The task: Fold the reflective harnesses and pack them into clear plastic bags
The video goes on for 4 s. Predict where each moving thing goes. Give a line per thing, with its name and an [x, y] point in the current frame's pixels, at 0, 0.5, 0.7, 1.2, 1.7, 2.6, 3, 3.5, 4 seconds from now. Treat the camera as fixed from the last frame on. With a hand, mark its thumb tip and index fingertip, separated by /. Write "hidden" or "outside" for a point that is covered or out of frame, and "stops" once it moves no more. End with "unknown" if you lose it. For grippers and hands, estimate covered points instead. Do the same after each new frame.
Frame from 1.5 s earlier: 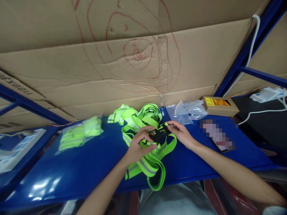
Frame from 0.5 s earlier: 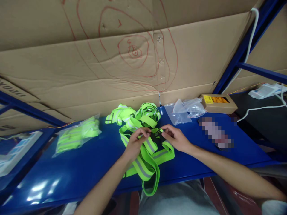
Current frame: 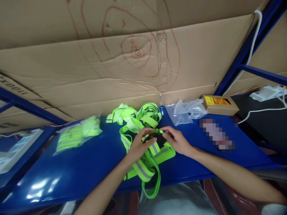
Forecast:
neon green reflective harness: [149, 154] [150, 154] [150, 155] [152, 150] [150, 156] [150, 156] [148, 157] [148, 160] [145, 161]
left hand: [156, 139]/[154, 132] [156, 142]/[154, 134] [154, 140]/[154, 135] [149, 137]/[149, 132] [153, 138]/[152, 147] [154, 137]/[157, 143] [153, 135]/[157, 142] [153, 135]/[161, 145] [158, 142]/[158, 136]
right hand: [163, 134]/[160, 131] [163, 132]/[162, 129] [163, 132]/[161, 129] [173, 121]/[170, 118] [171, 128]/[167, 123] [170, 126]/[167, 123] [168, 130]/[165, 127] [166, 136]/[160, 133] [163, 142]/[166, 141]

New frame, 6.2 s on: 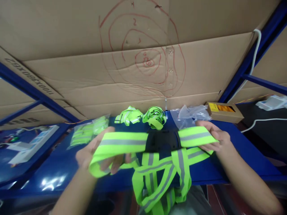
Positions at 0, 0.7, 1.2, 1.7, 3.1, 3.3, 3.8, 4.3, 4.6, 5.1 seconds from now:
neon green reflective harness: [161, 162] [165, 151] [161, 153] [159, 154] [159, 142] stops
left hand: [84, 167]/[110, 146] [118, 144]/[128, 128] [121, 132]/[120, 115] [131, 122]/[134, 117] [158, 183]/[158, 174] [156, 181]/[152, 176] [146, 171]/[142, 168] [147, 168]/[150, 153] [148, 162]/[150, 152] [145, 149]/[148, 139]
right hand: [212, 136]/[204, 137] [200, 120]/[197, 117] [192, 120]/[187, 108] [177, 122]/[176, 115] [173, 179]/[164, 160] [175, 165]/[169, 163] [185, 163]/[179, 162] [189, 154]/[181, 153] [184, 153]/[175, 149] [176, 162]/[167, 147]

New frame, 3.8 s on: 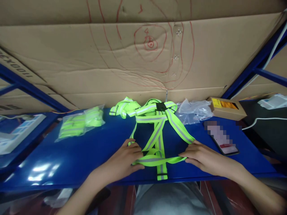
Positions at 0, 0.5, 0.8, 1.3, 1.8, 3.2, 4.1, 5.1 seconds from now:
neon green reflective harness: [159, 136] [159, 135] [160, 135] [158, 136] [158, 137] [160, 138] [135, 144] [140, 152]
left hand: [144, 168]/[139, 165] [144, 164]/[149, 149] [147, 159]/[149, 148] [144, 146]/[147, 135] [143, 158]/[148, 147] [149, 143]/[151, 139] [164, 92]/[174, 113] [111, 161]/[125, 146]
right hand: [185, 161]/[178, 159] [189, 151]/[181, 150] [185, 150]/[175, 146] [175, 159]/[167, 144] [176, 146]/[177, 147] [173, 114]/[168, 112] [152, 103]/[145, 87] [186, 138]/[178, 139]

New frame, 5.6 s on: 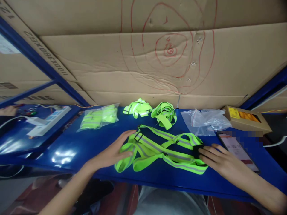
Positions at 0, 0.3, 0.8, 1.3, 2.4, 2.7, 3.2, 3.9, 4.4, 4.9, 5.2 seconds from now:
left hand: [132, 153]/[136, 133] [116, 145]/[122, 140] [132, 146]/[128, 133] [123, 144]/[121, 144] [151, 172]/[151, 160] [135, 162]/[140, 161] [132, 164]/[136, 155] [150, 187]/[156, 186] [148, 197]/[154, 195] [161, 154]/[165, 140] [152, 141]/[153, 138]
right hand: [210, 159]/[200, 159] [211, 161]/[198, 160] [216, 165]/[197, 160] [217, 167]/[195, 158] [212, 177]/[201, 163] [213, 177]/[201, 164] [213, 178]/[201, 166] [180, 151]/[175, 150] [184, 138]/[180, 137] [200, 172]/[192, 161] [200, 199]/[192, 178]

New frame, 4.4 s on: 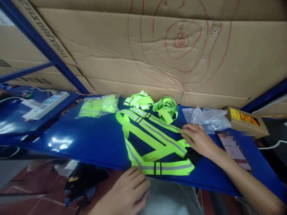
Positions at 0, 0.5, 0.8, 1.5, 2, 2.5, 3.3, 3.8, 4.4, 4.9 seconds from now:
neon green reflective harness: [155, 145] [160, 143] [160, 145] [157, 151] [159, 151] [157, 150] [155, 146] [155, 147] [156, 143] [158, 144]
left hand: [146, 186]/[151, 184] [160, 147]/[164, 134] [152, 134]/[152, 131] [176, 154]/[179, 143] [165, 136]/[163, 138] [159, 129]/[155, 130] [151, 122]/[150, 123] [150, 184]/[157, 171] [158, 137]/[154, 138] [153, 133]/[150, 134]
right hand: [185, 134]/[180, 133] [196, 166]/[189, 156] [194, 191]/[188, 171] [199, 189]/[187, 182] [197, 200]/[186, 194] [197, 209]/[191, 210] [186, 181]/[185, 180] [186, 181]/[185, 180] [183, 182]/[184, 181] [183, 183]/[184, 181]

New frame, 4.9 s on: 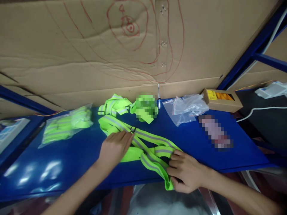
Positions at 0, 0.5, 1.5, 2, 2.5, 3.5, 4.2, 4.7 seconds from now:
neon green reflective harness: [140, 148] [139, 146] [142, 145] [141, 146] [142, 146] [139, 147] [135, 144] [137, 148]
left hand: [132, 139]/[130, 140] [150, 170]/[157, 153] [141, 140]/[145, 127] [136, 137]/[141, 127] [136, 137]/[141, 130] [138, 138]/[142, 130] [140, 139]/[140, 128] [145, 149]/[148, 134]
right hand: [173, 179]/[174, 176] [172, 181]/[174, 178] [173, 196]/[164, 174] [176, 179]/[163, 174] [170, 207]/[170, 189] [164, 190]/[154, 176] [152, 188]/[144, 161] [142, 177]/[143, 171]

